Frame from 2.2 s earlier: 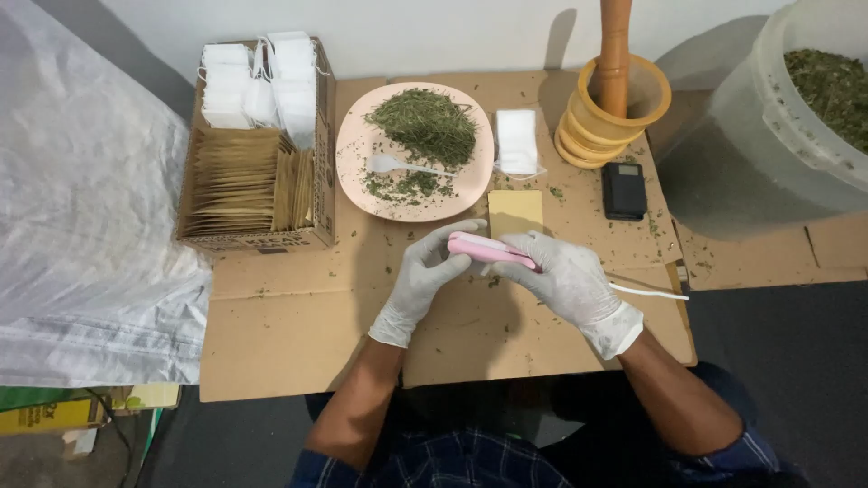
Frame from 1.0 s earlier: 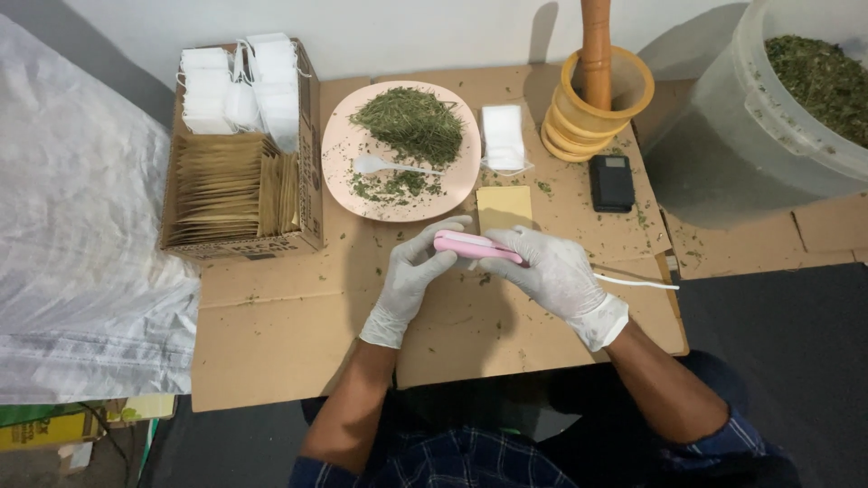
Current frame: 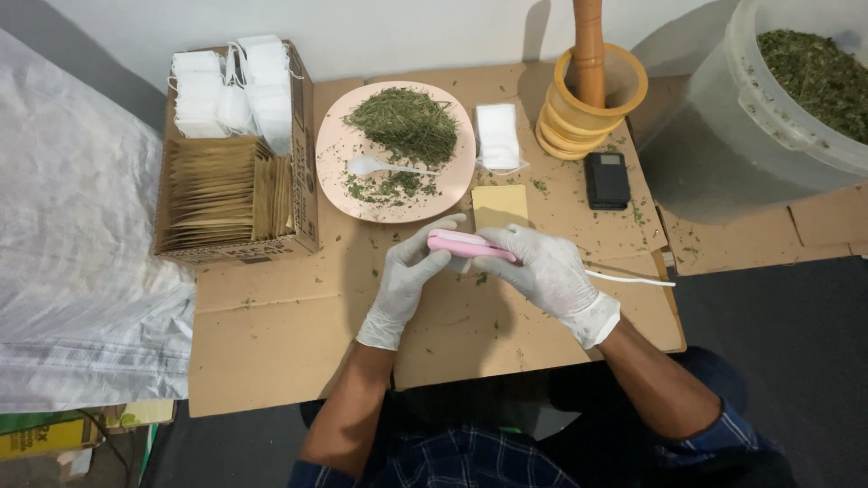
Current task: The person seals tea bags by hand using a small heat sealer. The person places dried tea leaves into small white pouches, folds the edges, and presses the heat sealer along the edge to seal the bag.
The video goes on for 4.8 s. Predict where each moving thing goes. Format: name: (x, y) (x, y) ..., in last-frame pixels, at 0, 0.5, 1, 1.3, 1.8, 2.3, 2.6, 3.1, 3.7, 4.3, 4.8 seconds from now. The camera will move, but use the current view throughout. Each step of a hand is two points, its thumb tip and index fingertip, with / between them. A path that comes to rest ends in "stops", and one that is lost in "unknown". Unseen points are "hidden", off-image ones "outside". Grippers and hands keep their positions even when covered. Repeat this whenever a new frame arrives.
pink heat sealer: (494, 248) (494, 242) (492, 239) (489, 236) (485, 237) (484, 237) (487, 238) (488, 238) (498, 239) (580, 209) (594, 223)
filled white tea bag: (462, 264) (463, 256) (459, 253) (459, 248) (461, 246) (462, 244) (462, 245) (461, 254) (460, 254) (453, 233) (445, 231)
left hand: (451, 251)/(456, 222) (457, 249)/(459, 227) (447, 238)/(462, 239) (445, 238)/(461, 234) (445, 238)/(460, 235) (439, 238)/(454, 232) (442, 239)/(455, 232) (448, 241)/(461, 238) (447, 240)/(461, 242) (434, 234)/(449, 234) (427, 229)/(443, 231)
right hand: (475, 261)/(476, 235) (477, 252)/(482, 224) (476, 247)/(475, 221) (477, 245)/(478, 220) (487, 238)/(479, 233) (494, 238)/(484, 237) (495, 236)/(485, 234) (485, 239)/(479, 241) (479, 245)/(489, 260) (556, 219)/(577, 185) (570, 238)/(594, 204)

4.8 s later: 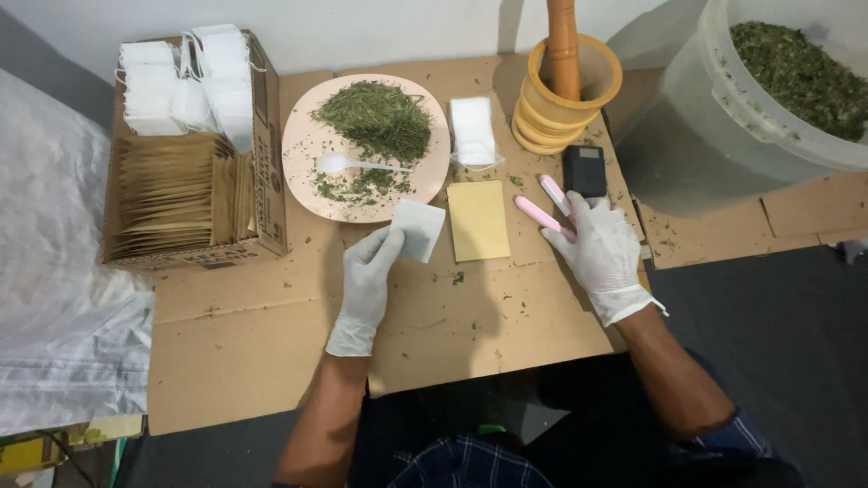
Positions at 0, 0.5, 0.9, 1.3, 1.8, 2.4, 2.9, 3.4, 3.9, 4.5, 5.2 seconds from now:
filled white tea bag: (416, 230) (410, 229) (405, 227) (406, 228) (404, 229) (439, 251) (436, 250) (454, 233) (506, 227) (500, 245) (494, 262)
brown paper pouch: (477, 220) (477, 220) (477, 220) (460, 223) (464, 208) (375, 303) (407, 301) (487, 273) (511, 291) (554, 274) (532, 237)
left hand: (398, 229)/(415, 231) (393, 227)/(414, 230) (389, 227)/(410, 225) (389, 229)/(411, 227) (386, 229)/(410, 230) (422, 254)/(434, 252) (424, 251)/(435, 244) (438, 244)/(445, 228) (417, 233)/(431, 239) (448, 222)/(447, 236) (483, 213)/(468, 218)
right hand: (547, 234)/(570, 200) (508, 247)/(516, 218) (479, 264)/(481, 234) (483, 247)/(485, 233) (514, 194)/(519, 181) (472, 228)/(450, 220) (469, 226)/(448, 216) (463, 227)/(465, 211) (517, 205)/(505, 193) (482, 239)/(475, 230) (473, 236)/(479, 231)

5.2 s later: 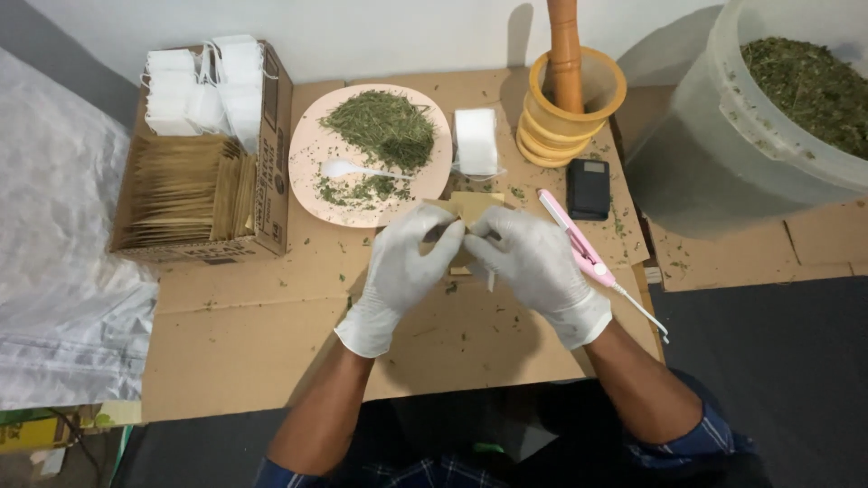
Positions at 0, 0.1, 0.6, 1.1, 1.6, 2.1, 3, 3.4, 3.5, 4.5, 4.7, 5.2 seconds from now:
filled white tea bag: (484, 272) (484, 274) (490, 279) (486, 287) hidden hidden hidden hidden hidden (484, 225) (470, 226) (461, 216)
brown paper pouch: (456, 233) (456, 235) (467, 259) (459, 257) (446, 276) (442, 283) (463, 269) (464, 269) (464, 272) (437, 254) (435, 253) (433, 244)
left hand: (473, 222)/(459, 226) (470, 226)/(459, 230) (464, 241)/(454, 247) (484, 264)/(459, 243) (458, 253)/(445, 255) (455, 262)/(443, 263) (478, 299)/(489, 225) (480, 291)/(481, 231) (479, 294)/(478, 235) (473, 273)/(429, 215) (474, 278)/(427, 216) (476, 277)/(424, 197)
right hand: (464, 245)/(471, 241) (462, 244)/(475, 246) (473, 247)/(474, 245) (465, 270)/(473, 261) (481, 274)/(469, 261) (464, 296)/(446, 284) (479, 277)/(467, 242) (493, 283)/(501, 272) (483, 277)/(492, 267) (486, 223)/(487, 202) (476, 221)/(475, 206) (451, 221)/(459, 183)

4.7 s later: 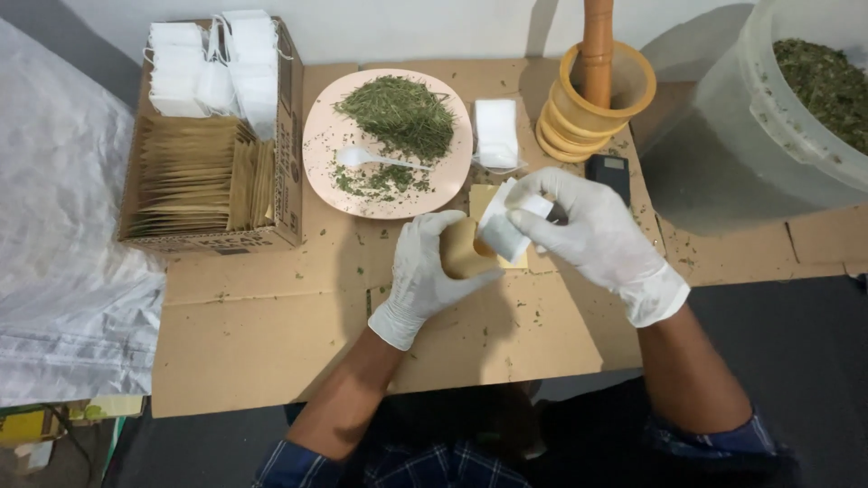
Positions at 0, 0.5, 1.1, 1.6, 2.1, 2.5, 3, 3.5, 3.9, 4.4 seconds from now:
filled white tea bag: (509, 224) (500, 214) (471, 200) (468, 204) (472, 214) (465, 214) (457, 229) (448, 236) (438, 239) (434, 239)
brown paper pouch: (465, 249) (465, 240) (451, 234) (449, 234) (453, 236) (446, 237) (438, 239) (432, 239) stops
left hand: (503, 275)/(459, 211) (506, 274)/(457, 192) (494, 258)/(438, 188) (488, 247)/(429, 185) (483, 250)/(439, 195) (483, 242)/(434, 196) (464, 238)/(433, 202) (464, 237)/(432, 201) (460, 235)/(427, 210) (458, 236)/(427, 215)
right hand: (516, 219)/(513, 203) (490, 218)/(498, 179) (463, 219)/(463, 202) (454, 214)/(468, 148) (459, 214)/(466, 201) (459, 213)/(450, 203) (452, 244)/(447, 226) (443, 257)/(440, 229) (419, 260)/(421, 236) (416, 274)/(433, 261)

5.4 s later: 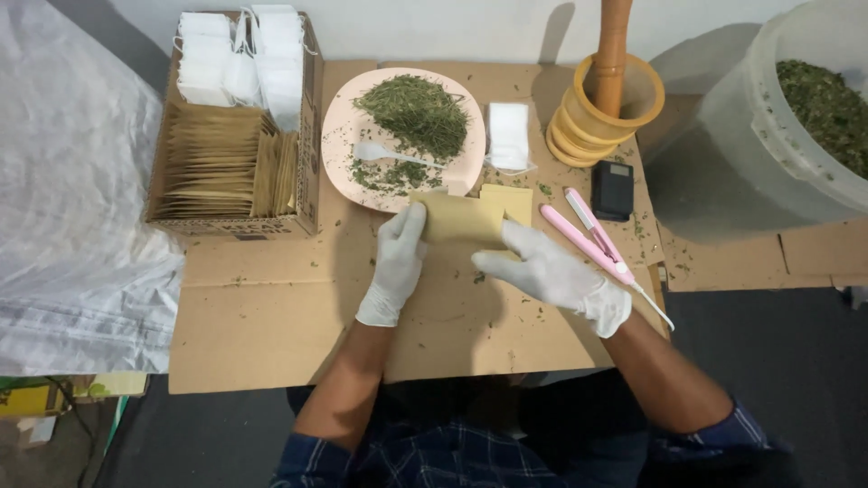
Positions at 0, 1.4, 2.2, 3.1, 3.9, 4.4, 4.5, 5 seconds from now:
brown paper pouch: (458, 220) (469, 242) (467, 238) (465, 236) (462, 241) (467, 274) (467, 275) (461, 262)
left hand: (420, 200)/(443, 203) (481, 246)/(479, 238) (472, 226)/(482, 230) (464, 226)/(478, 218) (446, 240)/(462, 231) (472, 243)/(477, 243) (473, 241)/(476, 242) (452, 226)/(459, 225)
right hand: (461, 263)/(442, 235) (464, 269)/(438, 240) (470, 260)/(447, 237) (501, 259)/(485, 224) (494, 224)/(512, 239) (476, 249)/(490, 245) (480, 244)/(485, 245) (473, 233)/(465, 221)

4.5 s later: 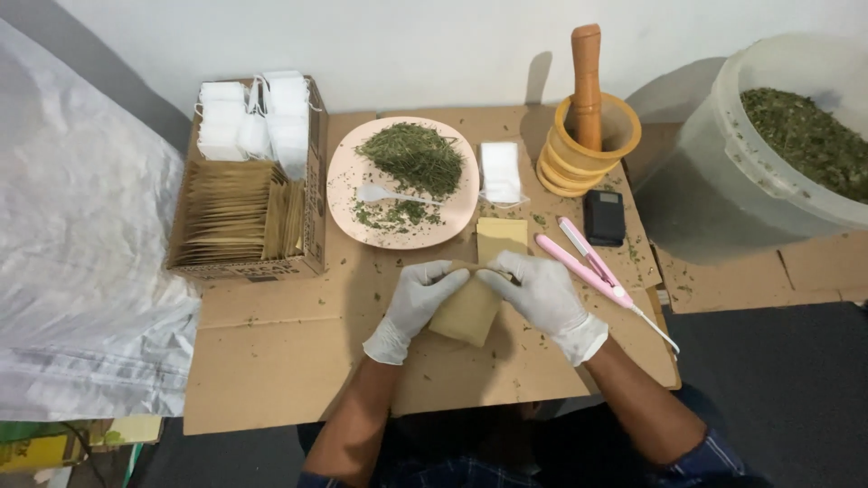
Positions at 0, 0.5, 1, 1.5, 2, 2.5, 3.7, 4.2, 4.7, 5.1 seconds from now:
pink heat sealer: (587, 266) (587, 266) (587, 266) (587, 266) (587, 266) (587, 266) (569, 270) (535, 265) (530, 261) (517, 272)
brown paper pouch: (468, 305) (462, 292) (453, 292) (456, 303) (457, 299) (486, 268) (485, 268) (491, 275) (488, 275) (484, 285)
left hand: (472, 272)/(475, 273) (452, 258)/(459, 257) (442, 251)/(446, 244) (444, 265)/(451, 257) (444, 260)/(450, 250) (471, 283)/(477, 258) (472, 278)/(479, 267) (475, 283)/(482, 271) (478, 283)/(484, 273) (481, 288)/(474, 232)
right hand: (480, 275)/(484, 275) (472, 264)/(463, 253) (475, 266)/(462, 251) (480, 280)/(467, 270) (484, 277)/(478, 233) (513, 255)/(518, 219) (541, 295)/(556, 236) (518, 285)/(526, 250) (519, 278)/(523, 254) (506, 288)/(503, 265)

